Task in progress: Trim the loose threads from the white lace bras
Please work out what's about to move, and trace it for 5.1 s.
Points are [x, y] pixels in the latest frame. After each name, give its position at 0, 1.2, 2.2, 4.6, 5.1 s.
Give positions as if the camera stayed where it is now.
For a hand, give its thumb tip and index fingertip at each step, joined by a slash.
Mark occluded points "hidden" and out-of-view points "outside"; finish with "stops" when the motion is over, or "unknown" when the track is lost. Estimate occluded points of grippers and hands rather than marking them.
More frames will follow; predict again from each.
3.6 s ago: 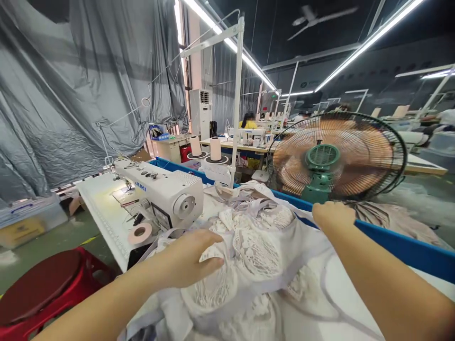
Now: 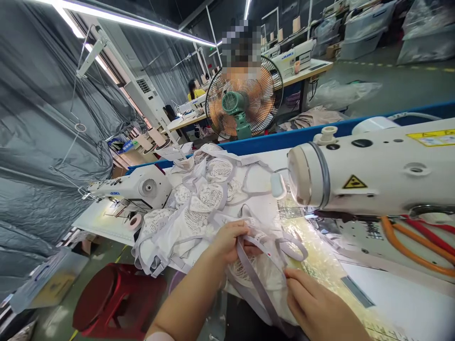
white lace bra with lilac trim: [259, 270] [250, 248] [257, 257] [161, 250] [249, 268]
left hand: [252, 231]/[252, 231] [251, 243]/[253, 247] [252, 227]/[254, 225] [213, 204]/[216, 202] [278, 229]/[275, 232]
right hand: [293, 286]/[283, 287] [253, 254]/[243, 251] [275, 218]/[276, 226] [233, 275]/[245, 282] [319, 278]/[327, 280]

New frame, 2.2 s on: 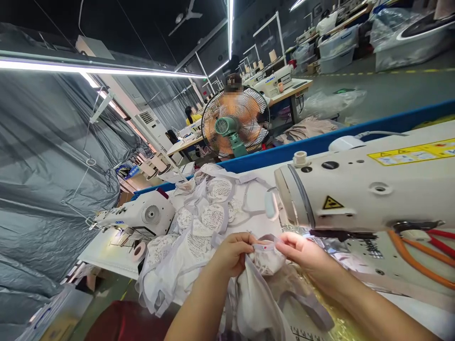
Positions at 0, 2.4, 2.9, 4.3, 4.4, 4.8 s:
white lace bra with lilac trim: [262, 289] [158, 285] [259, 303] [255, 335] [261, 320] [255, 318]
left hand: [253, 254]/[255, 251] [209, 232]/[212, 229] [285, 254]/[282, 257] [308, 309]/[317, 310] [313, 325]/[324, 322] [276, 287]/[265, 251]
right hand: [275, 242]/[279, 251] [207, 312]/[223, 319] [337, 314]/[348, 316] unknown

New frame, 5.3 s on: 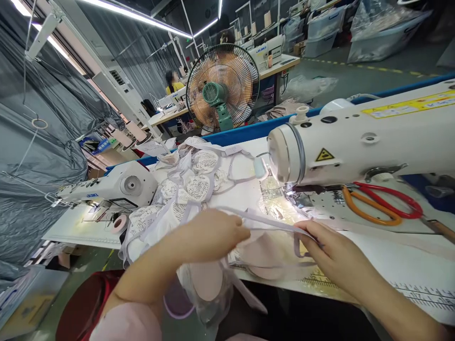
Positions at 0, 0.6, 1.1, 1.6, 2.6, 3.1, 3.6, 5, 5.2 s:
white lace bra with lilac trim: [235, 256] [243, 240] [218, 250] [222, 241] [224, 245] [224, 235] stops
small grey metal blade: hidden hidden hidden hidden [337, 246] [304, 244] [308, 237] [301, 224] [297, 227]
left hand: [236, 234]/[235, 236] [263, 230]/[264, 217] [242, 245]/[233, 218] [274, 264]/[270, 241] [289, 288]/[285, 257] [290, 292]/[281, 260] [278, 266]/[290, 250] [282, 276]/[287, 247] [283, 279]/[287, 248]
right hand: [296, 232]/[289, 234] [298, 234]/[297, 231] [258, 209]/[250, 190] [292, 225]/[290, 219] [338, 253]/[344, 255] [302, 246]/[311, 261] [305, 234]/[303, 243] [296, 225]/[304, 237] [295, 228]/[304, 241]

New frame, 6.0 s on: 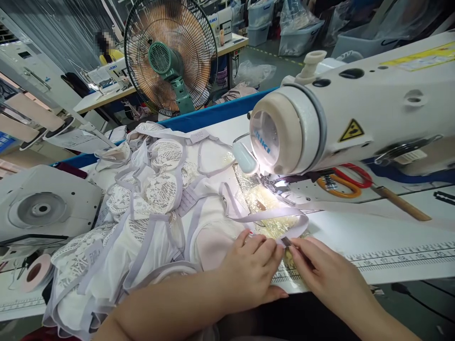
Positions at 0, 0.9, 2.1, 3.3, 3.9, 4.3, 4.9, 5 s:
small grey metal blade: [287, 242] [283, 240] [282, 240] [293, 249] [297, 250] [283, 244] [279, 243] [279, 244]
right hand: [293, 249]/[287, 247] [290, 244]/[285, 245] [290, 245]/[284, 244] [300, 257]/[294, 253] [304, 259]/[297, 255] [290, 252]/[284, 245] stops

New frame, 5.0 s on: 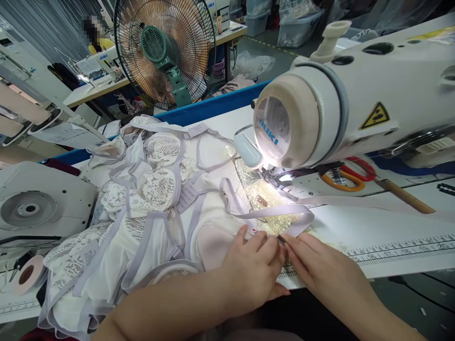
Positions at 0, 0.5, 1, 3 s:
left hand: [292, 294]/[285, 248] [293, 295]/[285, 248] [293, 295]/[286, 247] [288, 282]/[282, 251]
right hand: [291, 247]/[284, 240] [294, 248]/[285, 245] [298, 251]/[289, 252] unknown

